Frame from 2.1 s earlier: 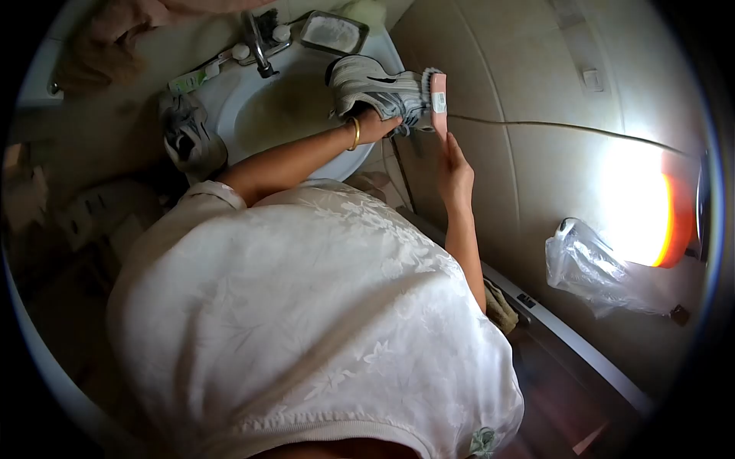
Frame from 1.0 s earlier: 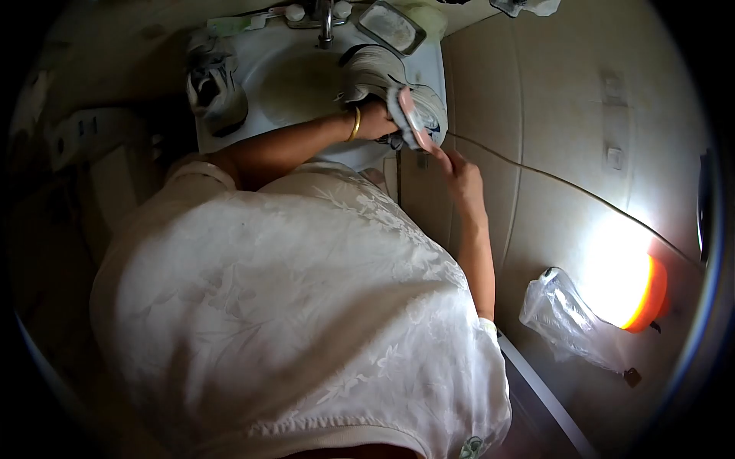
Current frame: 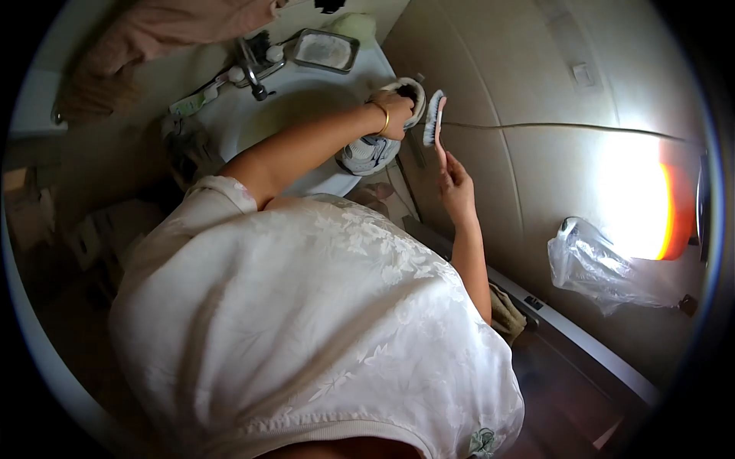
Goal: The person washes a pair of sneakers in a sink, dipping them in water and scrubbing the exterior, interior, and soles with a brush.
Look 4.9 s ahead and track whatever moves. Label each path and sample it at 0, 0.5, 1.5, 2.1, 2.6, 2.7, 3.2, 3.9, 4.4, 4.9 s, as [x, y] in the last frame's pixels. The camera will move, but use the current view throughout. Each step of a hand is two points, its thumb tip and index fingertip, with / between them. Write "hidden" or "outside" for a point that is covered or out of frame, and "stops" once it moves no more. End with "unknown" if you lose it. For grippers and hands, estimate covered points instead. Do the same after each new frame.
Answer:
grey and white sneaker: [381, 131] [379, 130] [379, 128] [379, 126] [380, 124] [379, 124] [374, 123] [364, 131] [359, 134] [358, 133]
pink scrub brush: [436, 129] [421, 123] [412, 122] [417, 125] [428, 94] [444, 99] [419, 121] [393, 88] [348, 70] [330, 55]
left hand: [399, 132]/[402, 116] [396, 124]/[394, 117] [387, 126]/[386, 121] [392, 122]/[389, 119] [396, 121]/[391, 116] [398, 120]/[393, 114] [397, 84]/[409, 63] [345, 91]/[333, 92] [313, 111]/[313, 104] [308, 109]/[316, 101]
right hand: [441, 171]/[444, 157] [427, 168]/[430, 148] [434, 167]/[433, 146] [432, 172]/[433, 150] [430, 135]/[436, 119] [436, 129]/[438, 122] [417, 150]/[410, 156] [380, 113]/[385, 119] [369, 95]/[375, 90] [352, 54]/[355, 56]

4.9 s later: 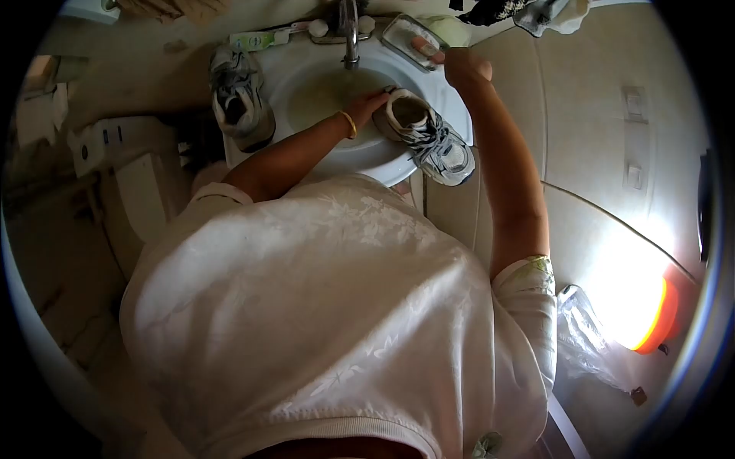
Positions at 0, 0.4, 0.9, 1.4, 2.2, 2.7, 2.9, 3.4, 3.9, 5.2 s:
grey and white sneaker: [426, 137] [425, 135] [433, 133] [435, 134] [435, 141] [443, 139] [435, 138] [442, 139] [441, 136] [431, 136]
pink scrub brush: [431, 52] [441, 58] [415, 118] [424, 108] [406, 123] [424, 96] [406, 127] [425, 98] stops
left hand: [387, 94]/[395, 88] [386, 91]/[398, 87] [389, 88]/[398, 86] [396, 86]/[401, 89] [395, 87]/[399, 92] [398, 90]/[396, 96] [392, 87]/[391, 91] [401, 92]/[399, 99] [397, 87]/[400, 92] [405, 76]/[414, 81]
right hand: [454, 62]/[453, 64] [463, 84]/[465, 78] [437, 169]/[434, 146] [432, 147]/[429, 133] [415, 155]/[415, 144] [423, 129]/[424, 123] [416, 156]/[415, 146] [423, 139]/[422, 126] [425, 148]/[423, 132] [472, 112]/[459, 102]

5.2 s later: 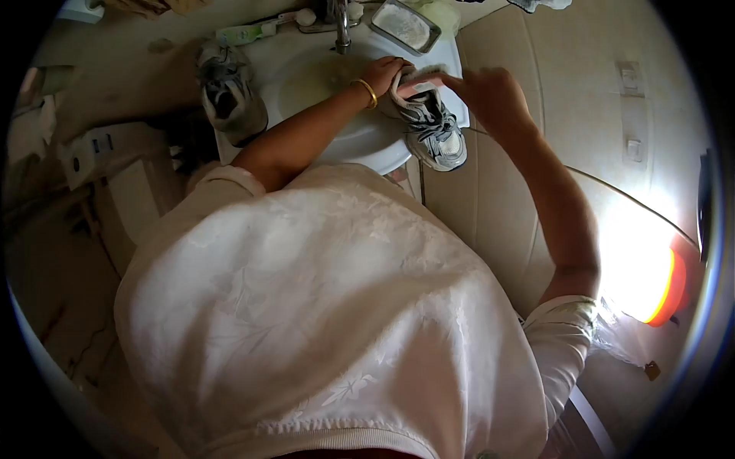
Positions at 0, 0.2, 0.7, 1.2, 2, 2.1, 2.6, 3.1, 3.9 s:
grey and white sneaker: [430, 120] [430, 119] [432, 122] [436, 124] [438, 124] [438, 125] [441, 127] [439, 126] [458, 134]
pink scrub brush: [421, 85] [415, 80] [435, 83] [442, 81] [450, 89] [444, 75] [459, 98] [519, 125] [523, 89]
left hand: [399, 62]/[409, 66] [404, 59]/[412, 62] [416, 58]/[422, 64] [424, 61]/[427, 65] [433, 81]/[436, 62] [434, 90]/[439, 67] [432, 79]/[438, 58] [447, 70]/[466, 56] [484, 107]/[488, 93]
right hand: [472, 93]/[458, 83] [454, 82]/[439, 75] [479, 92]/[467, 87] [482, 93]/[471, 81] [487, 106]/[484, 103] [480, 95]/[476, 83] [489, 113]/[489, 116] [500, 161]/[501, 169] [491, 113]/[492, 122]

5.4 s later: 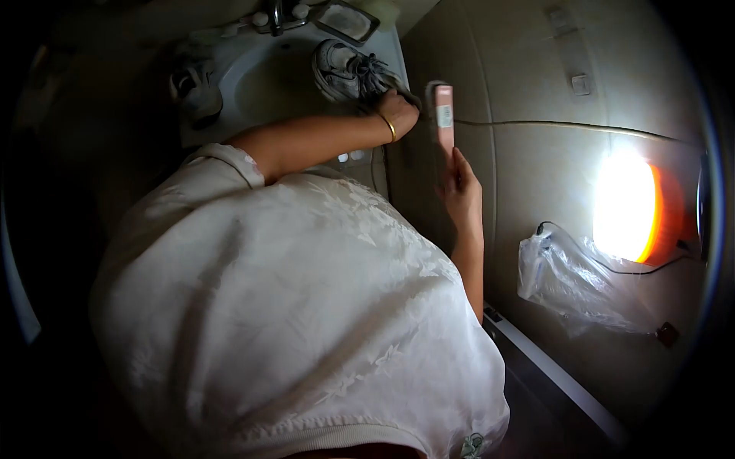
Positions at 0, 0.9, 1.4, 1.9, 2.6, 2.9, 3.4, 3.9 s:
grey and white sneaker: [363, 78] [372, 88] [374, 99] [370, 100] [367, 100] [366, 98] [362, 94] [362, 91]
pink scrub brush: [444, 119] [421, 73] [419, 78] [415, 83] [407, 44] [400, 41] [384, 35] [424, 83]
left hand: [407, 117]/[406, 116] [387, 129]/[387, 128] [382, 99]/[379, 95] [375, 74]/[365, 76] [353, 77]/[351, 83] [351, 74]/[346, 81] [351, 71]/[345, 77] [358, 65]/[351, 73]
right hand: [448, 172]/[455, 150] [403, 108]/[424, 104] [398, 112]/[415, 104] [395, 121]/[406, 108] [425, 65]/[424, 62] [418, 54]/[418, 55] [405, 49]/[404, 50] [458, 100]/[444, 100]

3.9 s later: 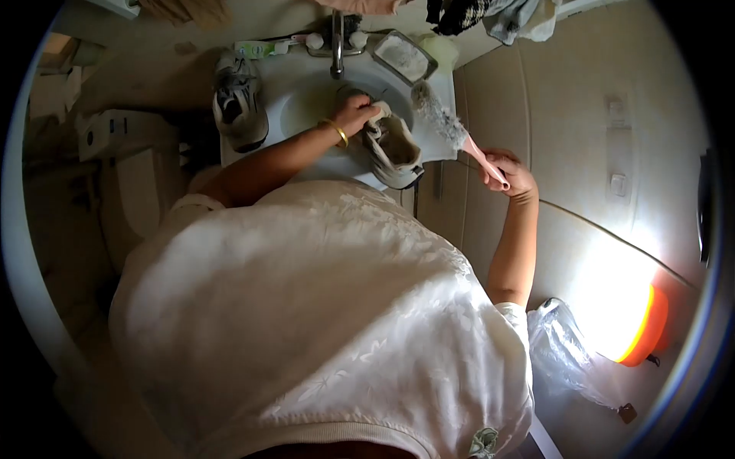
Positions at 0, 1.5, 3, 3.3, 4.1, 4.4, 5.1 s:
grey and white sneaker: [385, 140] [422, 121] [407, 138] [412, 137] [399, 137] [393, 126] [408, 122]
pink scrub brush: [455, 133] [440, 178] hidden [440, 187] [423, 229] [454, 201] [418, 206]
left hand: [380, 109]/[372, 117] [411, 103]/[425, 112] [395, 110]/[408, 109] [400, 109]/[414, 109] [401, 94]/[418, 104] [396, 85]/[413, 99] [405, 99]/[418, 105]
right hand: [491, 158]/[475, 155] [446, 168]/[438, 169] [441, 171]/[441, 174] [453, 178]/[455, 183] [479, 249]/[468, 239] [489, 234]/[469, 215] [451, 231]/[446, 206]

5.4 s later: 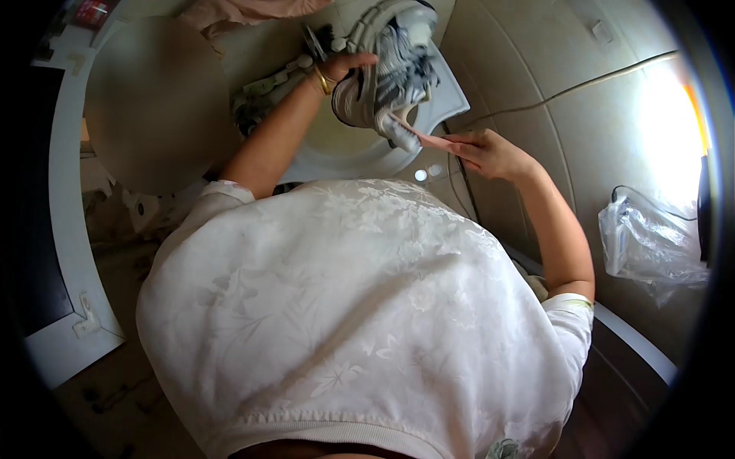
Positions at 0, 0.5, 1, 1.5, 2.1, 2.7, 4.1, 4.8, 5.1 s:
grey and white sneaker: [388, 69] [395, 72] [405, 64] [411, 67] [399, 71] [406, 74] [411, 81] [409, 85] [394, 79]
pink scrub brush: [418, 135] [416, 138] [446, 117] [421, 133] [437, 129] [443, 87] [442, 93] [438, 101] [437, 104]
left hand: [369, 59]/[384, 56] [390, 71]/[400, 60] [401, 67]/[413, 52] [408, 71]/[421, 45] [386, 54]/[400, 56] [382, 50]/[400, 53] [384, 52]/[404, 54] [385, 60]/[402, 64] [374, 57]/[393, 60]
right hand: [455, 147]/[447, 150] [454, 163]/[445, 141] [490, 145]/[470, 121] [451, 156]/[437, 157] [462, 149]/[460, 139] [450, 97]/[450, 90] [444, 96]/[450, 94] [447, 106]/[454, 104] [454, 123]/[458, 118]

